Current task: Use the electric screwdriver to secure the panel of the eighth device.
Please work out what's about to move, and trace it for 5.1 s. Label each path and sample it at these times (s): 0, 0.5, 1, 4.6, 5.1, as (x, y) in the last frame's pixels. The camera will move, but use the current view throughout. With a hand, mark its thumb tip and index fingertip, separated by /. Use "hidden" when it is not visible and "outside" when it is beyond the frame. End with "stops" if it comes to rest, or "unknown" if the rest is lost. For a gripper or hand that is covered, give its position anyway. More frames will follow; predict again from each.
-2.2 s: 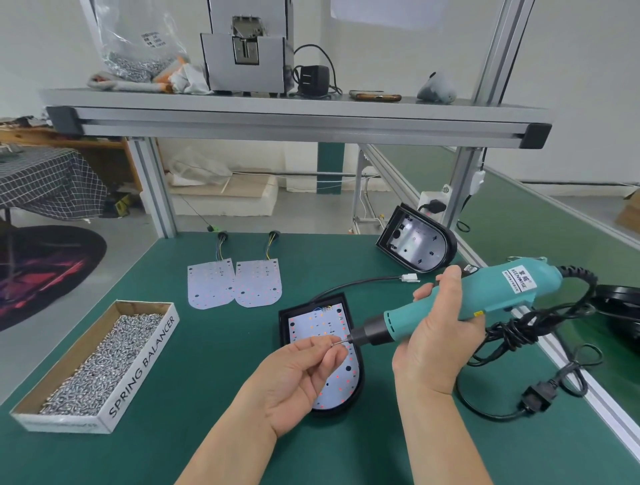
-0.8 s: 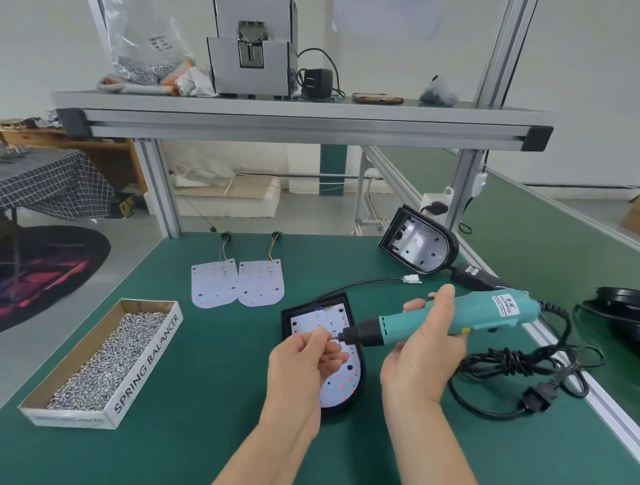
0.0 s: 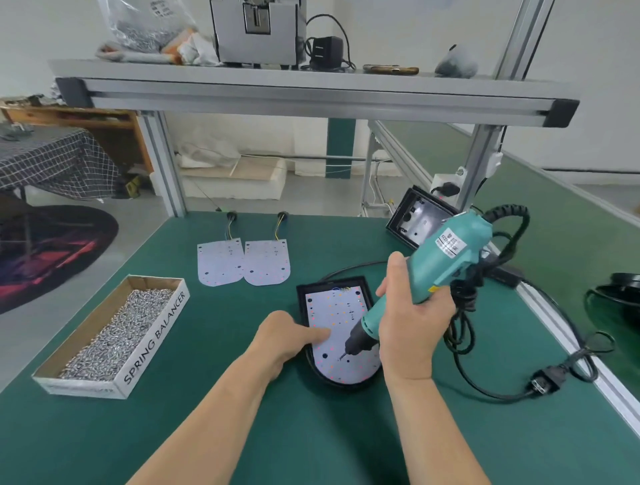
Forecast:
teal electric screwdriver: (428, 271) (408, 265) (392, 265) (456, 258) (392, 225)
black casing with fitted LED panel: (339, 332) (337, 335) (336, 336) (336, 337) (360, 340)
left hand: (330, 331)/(291, 325) (323, 333)/(307, 336) (327, 336)/(317, 335) (314, 322)/(290, 313) (338, 328)/(319, 327)
right hand: (399, 256)/(394, 281) (378, 255)/(383, 283) (360, 258)/(373, 285) (437, 234)/(433, 250) (367, 215)/(380, 229)

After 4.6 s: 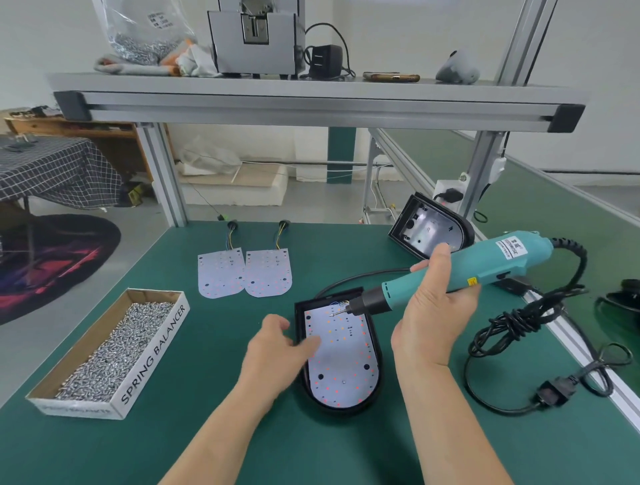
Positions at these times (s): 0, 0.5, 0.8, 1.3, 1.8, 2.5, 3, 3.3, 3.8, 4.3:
teal electric screwdriver: (462, 270) (394, 236) (396, 231) (388, 227) (377, 226) (382, 235) (484, 268) (490, 308) (479, 316) (479, 316)
black casing with fitted LED panel: (339, 351) (364, 354) (368, 357) (369, 358) (368, 358) (367, 358) (369, 354) (366, 347) (365, 346) (360, 338)
left hand: (316, 336)/(291, 326) (341, 341)/(322, 340) (345, 337)/(331, 331) (354, 334)/(339, 342) (354, 334)/(339, 342) (351, 333)/(341, 343) (350, 334)/(340, 345) (344, 330)/(332, 341) (339, 325)/(331, 337) (334, 319)/(326, 331)
right hand: (442, 245)/(438, 261) (369, 226)/(383, 240) (372, 223)/(386, 238) (363, 222)/(378, 235) (352, 223)/(370, 235) (356, 232)/(370, 246) (473, 245)/(484, 259) (483, 288)/(512, 296) (420, 283)/(416, 248) (391, 285)/(372, 287)

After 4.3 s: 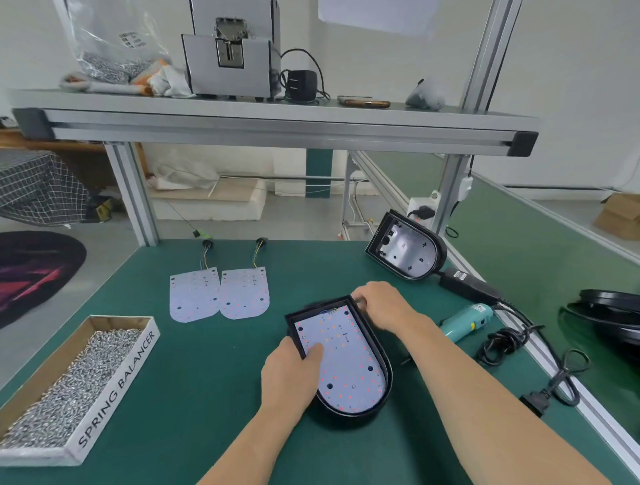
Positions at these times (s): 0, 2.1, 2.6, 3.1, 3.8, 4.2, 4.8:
black casing with fitted LED panel: (340, 358) hidden hidden hidden outside stops

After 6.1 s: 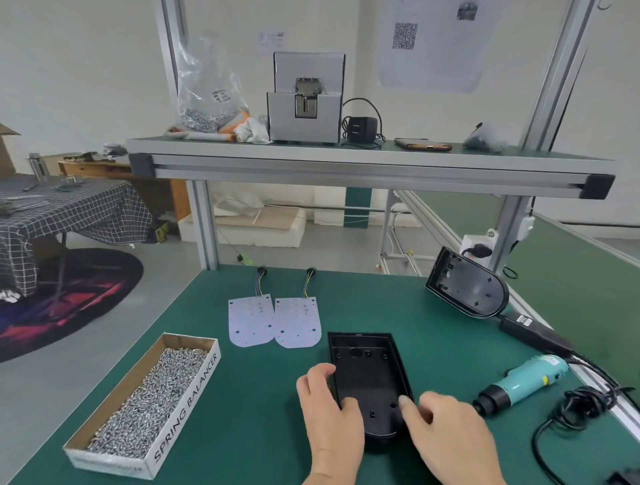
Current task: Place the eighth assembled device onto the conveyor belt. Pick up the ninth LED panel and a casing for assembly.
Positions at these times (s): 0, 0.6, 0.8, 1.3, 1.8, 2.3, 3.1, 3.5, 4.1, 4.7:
black plastic casing: (368, 385) (370, 362) (372, 348) (382, 355) (398, 385) (424, 469) (424, 469) (424, 469) (433, 381) (475, 390)
white LED panel with cable: (297, 322) (297, 322) (298, 328) (303, 336) (281, 309) (326, 306) (318, 366) (346, 402) (358, 416) (359, 402)
left hand: (343, 397)/(338, 366) (303, 308)/(282, 284) (315, 320)/(292, 293) (301, 312)/(298, 294) (280, 279)/(293, 272) (294, 269)/(306, 261) (302, 350)/(312, 348) (325, 371)/(327, 367) (340, 369)/(349, 359) (352, 351)/(363, 339)
right hand: (402, 393)/(430, 425) (389, 379)/(401, 336) (389, 380)/(401, 336) (391, 377)/(389, 344) (395, 377)/(391, 349) (380, 369)/(410, 349) (405, 310)/(399, 321) (380, 315)/(378, 328) (382, 291)/(379, 300) (384, 289)/(375, 266)

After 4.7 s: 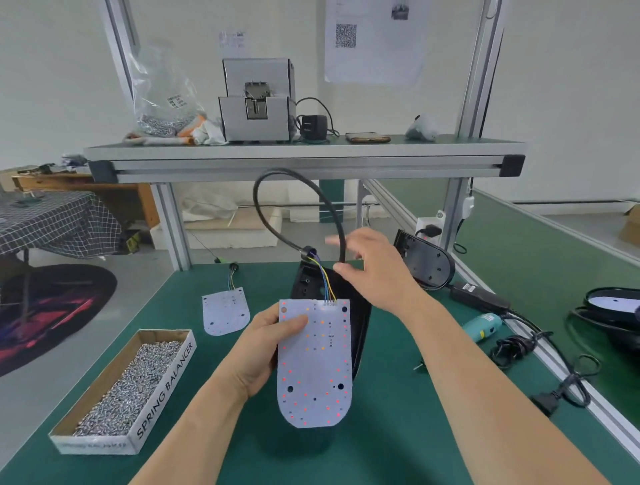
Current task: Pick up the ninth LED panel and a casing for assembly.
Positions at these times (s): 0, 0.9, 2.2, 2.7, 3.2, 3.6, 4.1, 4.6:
black plastic casing: (338, 297) (278, 266) (293, 321) (293, 318) (306, 317) (317, 323) (302, 327) (276, 309)
white LED panel with cable: (315, 361) (265, 333) (281, 384) (274, 388) (278, 380) (281, 376) (270, 386) (273, 360)
left hand: (306, 318)/(317, 309) (243, 287)/(257, 277) (275, 333)/(293, 327) (285, 343)/(289, 345) (296, 344)/(309, 340) (283, 325)/(296, 320) (271, 328)/(285, 326) (281, 305)/(282, 312)
right hand: (334, 265)/(326, 247) (388, 313)/(397, 318) (314, 290)/(307, 274) (315, 301)/(320, 278) (317, 301)/(323, 300) (328, 285)/(304, 302) (329, 274)/(355, 323) (369, 277)/(365, 277)

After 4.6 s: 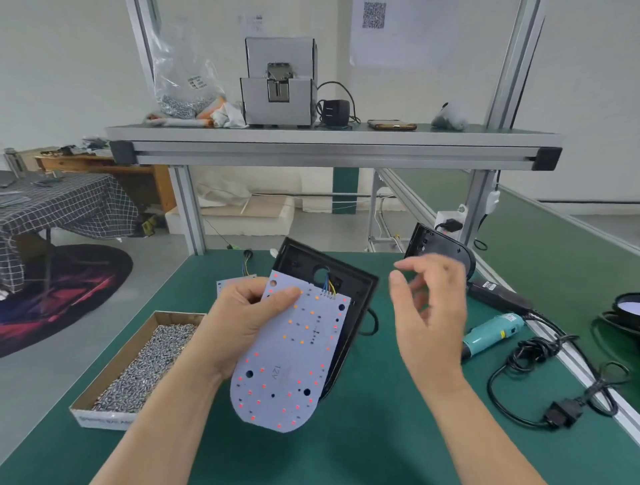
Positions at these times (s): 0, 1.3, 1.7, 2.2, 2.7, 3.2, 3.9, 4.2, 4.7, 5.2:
black plastic casing: (335, 300) (326, 358) (322, 354) (319, 366) (324, 383) (320, 368) (315, 378) (314, 403) (316, 416) (310, 413)
white LED panel with cable: (290, 350) (325, 358) (322, 354) (319, 366) (324, 383) (318, 368) hidden hidden hidden hidden
left hand: (300, 294)/(300, 301) (329, 331)/(318, 304) (319, 327)/(311, 305) (313, 316)/(314, 304) (329, 335)/(326, 323) (326, 327)/(316, 309) (241, 375)/(291, 351) (230, 397)/(281, 352) (310, 367)/(313, 376) (300, 376)/(308, 367)
right hand: (392, 270)/(388, 270) (347, 300)/(354, 308) (340, 305)/(364, 264) (373, 284)/(358, 270) (345, 347)/(353, 357) (340, 331)/(325, 323) (359, 366)/(336, 351) (325, 358)/(344, 379) (310, 349)/(309, 349) (300, 345)/(298, 342)

